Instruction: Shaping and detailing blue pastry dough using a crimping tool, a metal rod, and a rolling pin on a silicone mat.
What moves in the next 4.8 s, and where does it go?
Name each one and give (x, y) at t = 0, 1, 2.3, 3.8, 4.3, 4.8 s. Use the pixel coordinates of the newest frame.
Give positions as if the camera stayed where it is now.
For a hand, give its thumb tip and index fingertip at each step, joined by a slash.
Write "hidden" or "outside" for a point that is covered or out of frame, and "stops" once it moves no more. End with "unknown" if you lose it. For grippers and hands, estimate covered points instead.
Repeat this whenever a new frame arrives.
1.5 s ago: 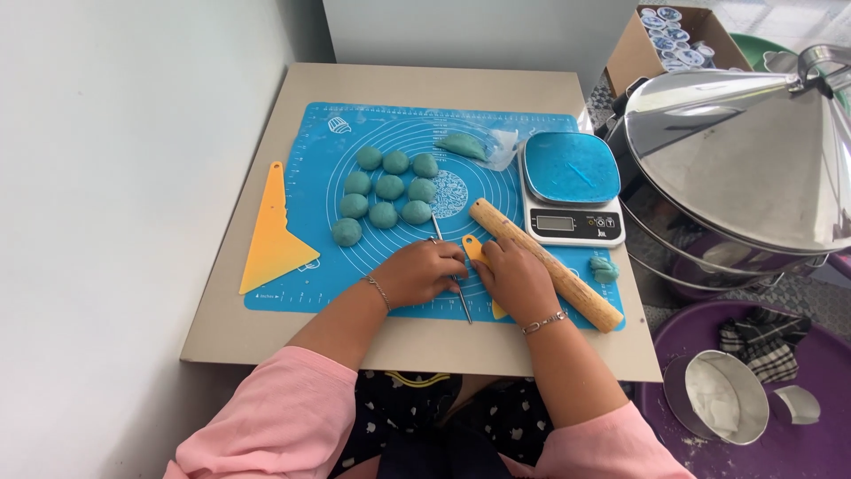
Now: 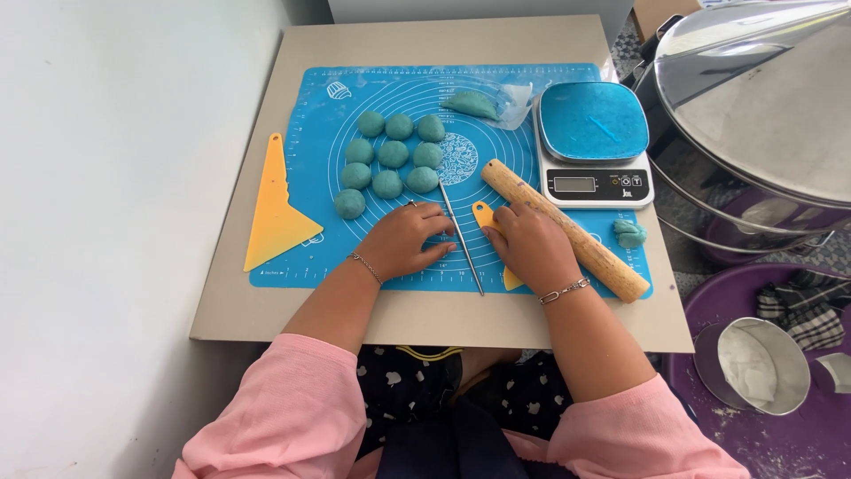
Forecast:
left hand: (453, 242)/(456, 234) (463, 252)/(460, 246) (496, 423)/(493, 409) unknown

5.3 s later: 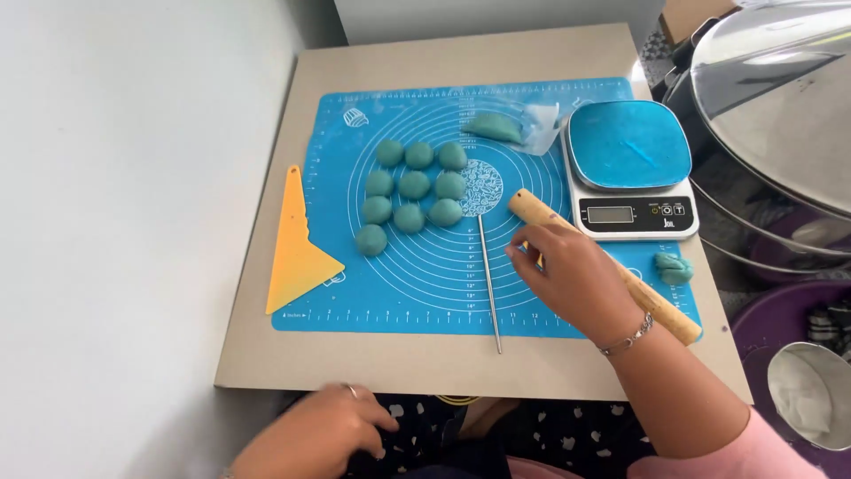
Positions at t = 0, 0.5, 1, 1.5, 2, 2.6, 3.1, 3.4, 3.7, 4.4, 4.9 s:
blue dough ball: (371, 239) (371, 239) (371, 239) (384, 246) (383, 245) (382, 244) (433, 274) (470, 285) (486, 273) (478, 271) (477, 278)
thin metal rod: (489, 282) (489, 282) (489, 282) (488, 293) (497, 251) (500, 236) (512, 222) stops
left hand: (351, 449)/(383, 458) (447, 351)/(451, 351) (387, 222)/(381, 220) (395, 259)/(372, 228) (389, 256)/(373, 226) (389, 255)/(374, 230) (437, 289)/(439, 262) (473, 308)/(481, 272) (495, 293)/(496, 262) (493, 289)/(480, 263) (484, 300)/(476, 268)
right hand: (511, 252)/(512, 250) (505, 248)/(503, 238) (507, 259)/(507, 254) (474, 293)/(472, 278) (513, 257)/(502, 245) (516, 277)/(509, 252) (522, 269)/(510, 245) (494, 244)/(496, 242) (493, 253)/(490, 258) (484, 297)/(490, 267) (498, 291)/(487, 271)

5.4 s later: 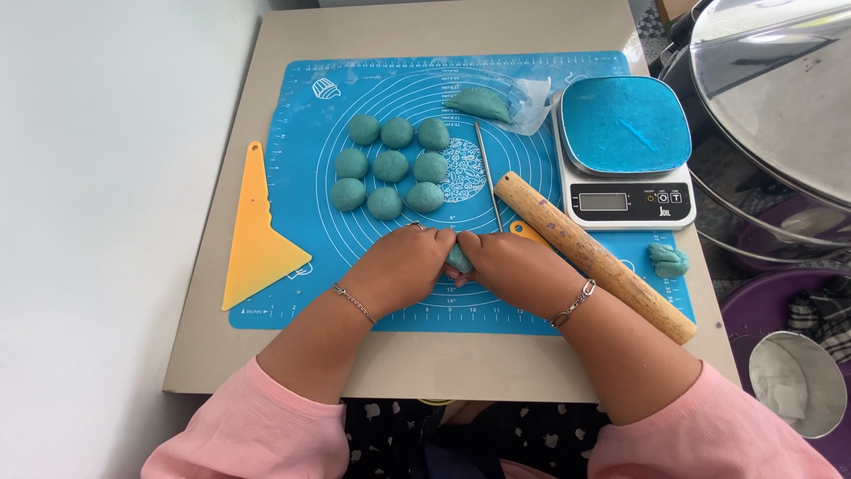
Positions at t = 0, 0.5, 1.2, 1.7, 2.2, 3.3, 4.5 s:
blue dough ball: (459, 258) (457, 263) (456, 276) (456, 271) (457, 263) (463, 257) (463, 254)
left hand: (446, 267)/(445, 246) (444, 271)/(452, 245) (448, 293)/(447, 262) (445, 279)/(450, 257) (445, 274)/(444, 257) (482, 272)/(468, 245) (467, 241)/(464, 238)
right hand: (480, 272)/(464, 247) (458, 283)/(464, 250) (458, 298)/(455, 257) (470, 279)/(465, 266) (483, 272)/(468, 261) (453, 274)/(474, 256) (447, 271)/(479, 240)

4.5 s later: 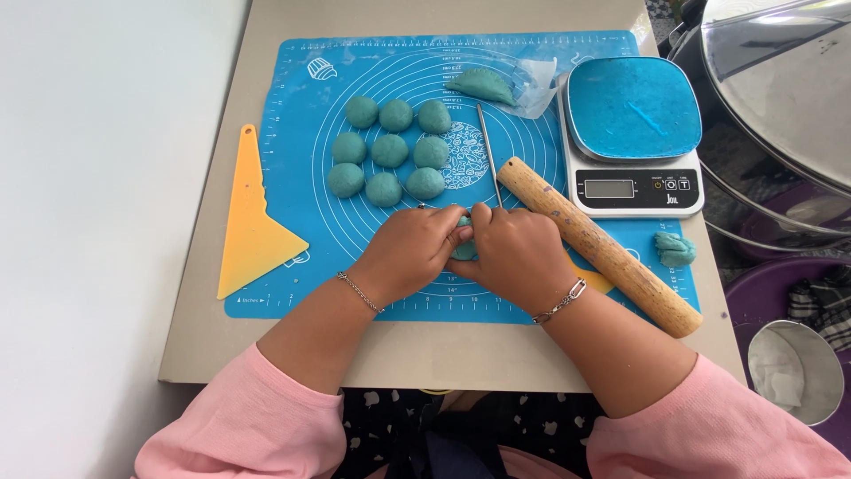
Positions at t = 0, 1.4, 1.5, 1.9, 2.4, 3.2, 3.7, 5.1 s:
blue dough ball: (464, 241) (468, 233) (467, 231) (461, 237) (469, 238) (461, 227) (463, 232) (467, 222)
left hand: (468, 228)/(465, 225) (462, 221)/(452, 240) (467, 219)/(450, 241) (480, 261)/(462, 228) (465, 238)/(466, 229) (463, 257)/(465, 199) (448, 224)/(455, 220) (456, 207)/(478, 196)
right hand: (447, 258)/(480, 227) (452, 255)/(473, 219) (458, 252)/(473, 221) (466, 256)/(479, 228) (456, 261)/(478, 228) (474, 237)/(476, 224) (451, 253)/(458, 212) (454, 248)/(487, 243)

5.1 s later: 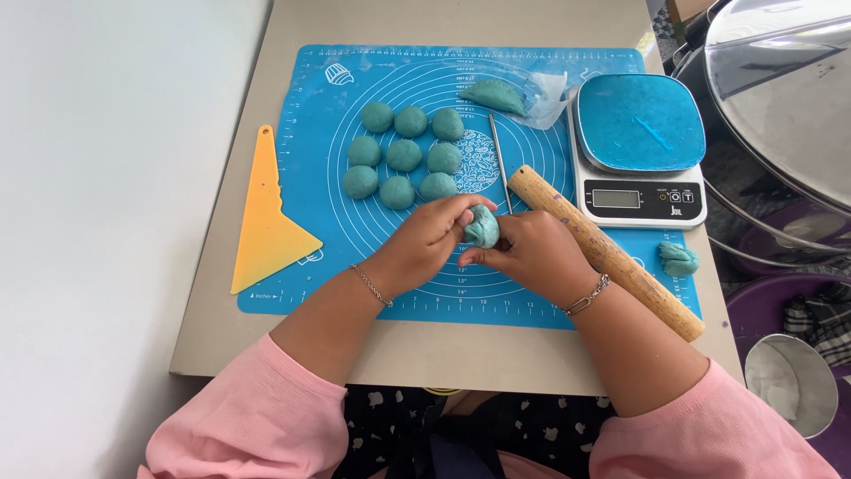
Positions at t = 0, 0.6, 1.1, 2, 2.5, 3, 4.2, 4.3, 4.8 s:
left hand: (472, 212)/(492, 202) (475, 234)/(492, 202) (494, 241)/(505, 200) (468, 209)/(488, 191) (476, 228)/(482, 210) (491, 233)/(480, 218) (473, 243)/(476, 227) (477, 237)/(473, 237) (472, 212)/(483, 259)
right hand: (466, 253)/(497, 248) (463, 259)/(490, 251) (482, 218)/(495, 238) (476, 221)/(489, 233) (473, 243)/(473, 213) (490, 234)/(485, 221) (466, 264)/(485, 229) (468, 258)/(485, 228) (482, 245)/(483, 233)

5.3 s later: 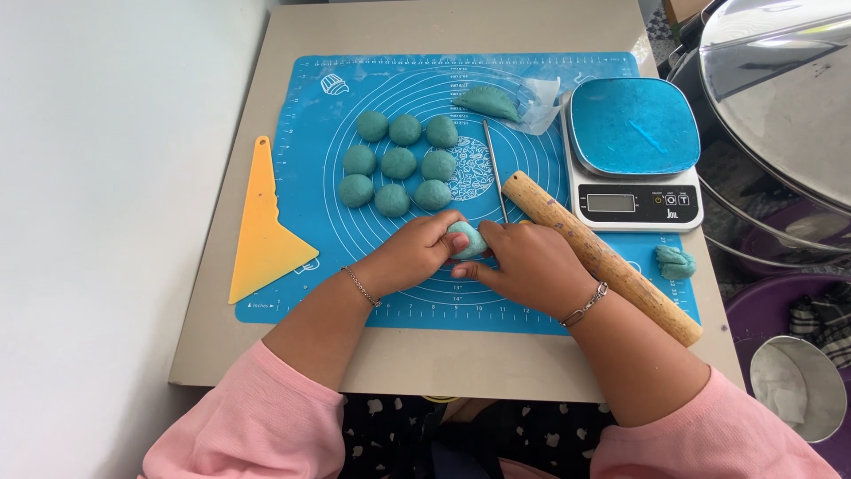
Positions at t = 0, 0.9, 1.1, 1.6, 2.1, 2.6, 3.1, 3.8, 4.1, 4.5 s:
blue dough ball: (465, 241) (454, 248) (457, 252) (447, 240) (449, 239) (451, 238) (455, 243) (471, 250) (468, 239) (460, 244)
left hand: (469, 229)/(467, 240) (495, 244)/(465, 271) (496, 258)/(463, 270) (475, 242)/(481, 247) (477, 219)/(463, 267) (478, 229)/(482, 250) (483, 246)/(488, 247) (490, 269)/(484, 236) (489, 231)/(491, 236) (482, 242)/(472, 250)
right hand: (454, 265)/(485, 249) (475, 260)/(485, 266) (468, 287)/(495, 280) (501, 255)/(496, 248) (494, 247)/(488, 236) (494, 235)/(489, 229) (496, 240)/(489, 233) (497, 229)/(493, 225) stops

